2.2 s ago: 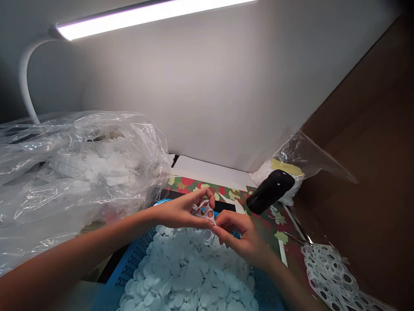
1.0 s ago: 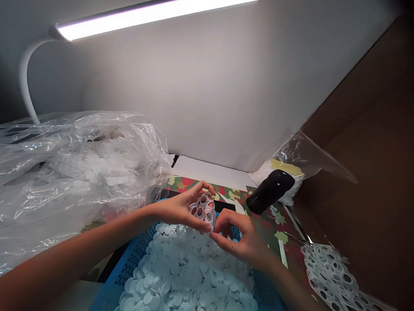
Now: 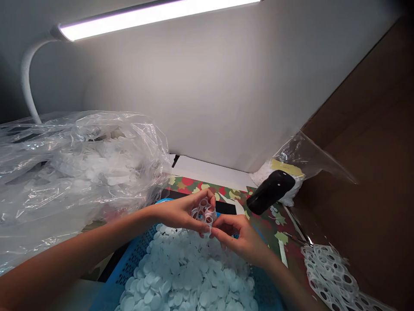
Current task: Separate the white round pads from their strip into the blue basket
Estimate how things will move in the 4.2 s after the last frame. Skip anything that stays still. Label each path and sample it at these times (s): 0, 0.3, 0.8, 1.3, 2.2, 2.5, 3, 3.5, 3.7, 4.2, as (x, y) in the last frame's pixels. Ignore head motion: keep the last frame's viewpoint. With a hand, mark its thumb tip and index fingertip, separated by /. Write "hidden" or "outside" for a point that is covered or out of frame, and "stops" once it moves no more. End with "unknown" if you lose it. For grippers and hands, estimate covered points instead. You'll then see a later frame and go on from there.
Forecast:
white perforated pad strip: (204, 215) (204, 218) (201, 217) (205, 223) (209, 220) (208, 220) (202, 237) (201, 221) (205, 223) (210, 218)
left hand: (212, 232)/(213, 210) (207, 232)/(212, 213) (202, 218)/(201, 205) (209, 224)/(201, 209) (217, 216)/(213, 222) (217, 218)/(213, 225) (210, 217)/(202, 225) (217, 209)/(206, 216) (218, 215)/(209, 225) (218, 219)/(211, 227)
right hand: (211, 230)/(212, 238) (214, 234)/(215, 240) (228, 256)/(234, 256) (215, 229)/(212, 212) (217, 219)/(227, 231) (216, 222)/(216, 230) (224, 239)/(234, 247) (218, 235)/(231, 242) (212, 231)/(217, 240) (215, 229)/(213, 237)

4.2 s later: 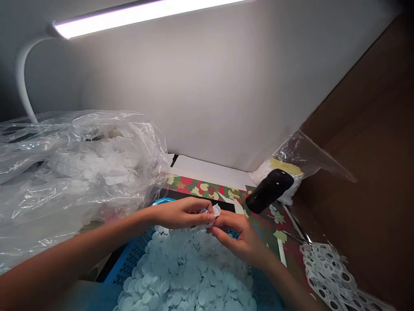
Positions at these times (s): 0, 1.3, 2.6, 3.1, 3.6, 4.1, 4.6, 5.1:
white perforated pad strip: (208, 218) (200, 230) (201, 226) (203, 225) (203, 223) (204, 222) stops
left hand: (216, 218)/(209, 227) (215, 214)/(204, 224) (216, 209)/(205, 219) (216, 210)/(206, 221) (215, 206)/(205, 216) (215, 207)/(207, 220) (216, 208)/(208, 220) (216, 211)/(208, 221)
right hand: (213, 229)/(211, 237) (211, 234)/(216, 240) (206, 244)/(214, 243) (211, 237)/(207, 245) (211, 240)/(213, 245) (215, 234)/(213, 243) (214, 234)/(209, 238) (215, 233)/(214, 240)

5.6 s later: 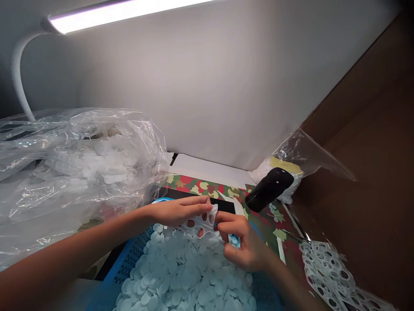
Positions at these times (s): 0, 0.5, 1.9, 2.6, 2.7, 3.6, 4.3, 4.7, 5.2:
white perforated pad strip: (202, 224) (199, 221) (204, 214) (198, 216) (200, 213) (202, 216) (206, 212) (204, 216) (205, 221)
left hand: (214, 205)/(204, 216) (213, 199)/(205, 212) (213, 235)/(209, 218) (212, 207)/(202, 211) (210, 208)/(203, 211) (210, 246)/(206, 215) (215, 227)/(209, 210) (210, 236)/(212, 212) (202, 241)/(208, 227)
right hand: (229, 249)/(237, 247) (208, 242)/(216, 239) (213, 235)/(216, 240) (215, 259)/(222, 259) (211, 245)/(222, 246) (211, 234)/(207, 221) (214, 229)/(226, 236) (211, 239)/(214, 244) (216, 244)/(218, 249)

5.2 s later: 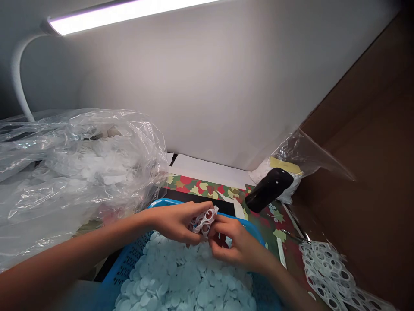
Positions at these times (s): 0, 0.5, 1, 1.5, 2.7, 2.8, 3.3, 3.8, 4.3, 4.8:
white perforated pad strip: (205, 222) (200, 226) (203, 224) (205, 224) (203, 226) (201, 230) (206, 228) (206, 221) (207, 229) (204, 227)
left hand: (201, 242)/(207, 227) (194, 242)/(198, 229) (205, 240)/(204, 227) (201, 241)/(203, 231) (206, 236)/(203, 231) (206, 238)/(203, 233) (211, 241)/(209, 238) (210, 235)/(207, 231) (201, 243)/(203, 236) (203, 239)/(202, 232)
right hand: (216, 245)/(217, 249) (224, 273)/(229, 273) (208, 242)/(212, 247) (218, 241)/(218, 248) (208, 236)/(213, 244) (208, 236)/(210, 245) (213, 232)/(211, 240) (211, 232)/(214, 239) (222, 248)/(225, 253) (209, 247)/(227, 248)

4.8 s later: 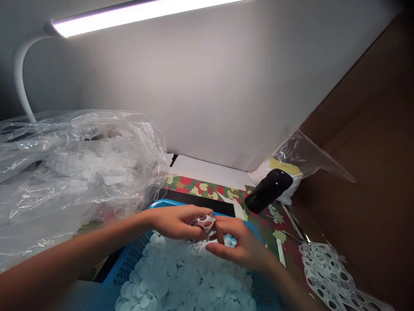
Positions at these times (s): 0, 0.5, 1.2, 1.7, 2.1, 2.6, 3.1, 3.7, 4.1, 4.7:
white perforated pad strip: (204, 228) (205, 226) (207, 216) (206, 219) (205, 219) (207, 224) (202, 219) (207, 218) (206, 219) (203, 217)
left hand: (203, 239)/(202, 232) (205, 236)/(201, 230) (218, 223)/(206, 224) (216, 228)/(205, 231) (215, 227)/(206, 233) (210, 220)/(205, 232) (212, 213)/(204, 227) (219, 227)/(210, 231) (215, 228)/(210, 232) (214, 218)/(208, 228)
right hand: (209, 248)/(227, 249) (221, 254)/(220, 252) (215, 227)/(216, 224) (212, 225)/(216, 229) (214, 224)/(214, 233) (223, 236)/(227, 239) (216, 231)/(220, 221) (220, 222)/(220, 219) (214, 230)/(219, 225) (214, 225)/(216, 226)

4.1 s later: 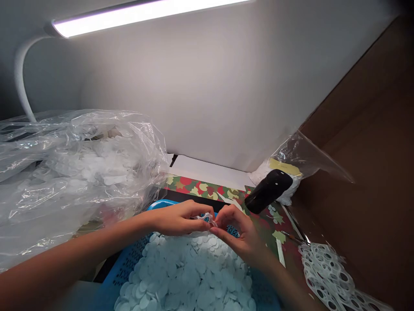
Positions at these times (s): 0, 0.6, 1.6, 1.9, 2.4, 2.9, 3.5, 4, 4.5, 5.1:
white perforated pad strip: (206, 219) (203, 218) (199, 231) (206, 218) (206, 221) (205, 210) (208, 209) (208, 213) (206, 215) (204, 209)
left hand: (215, 229)/(209, 232) (214, 218)/(207, 228) (216, 218)/(222, 226) (216, 213)/(221, 212) (216, 220)/(212, 228) (213, 205)/(215, 212) (211, 201)/(206, 209) (214, 209)/(207, 216) (215, 215)/(207, 223) (213, 206)/(209, 214)
right hand: (213, 230)/(219, 226) (213, 225)/(216, 227) (208, 241)/(205, 210) (217, 223)/(217, 224) (221, 222)/(220, 228) (227, 218)/(227, 226) (234, 221)/(234, 229) (233, 229)/(228, 216) (225, 222)/(223, 210) (222, 215)/(225, 207)

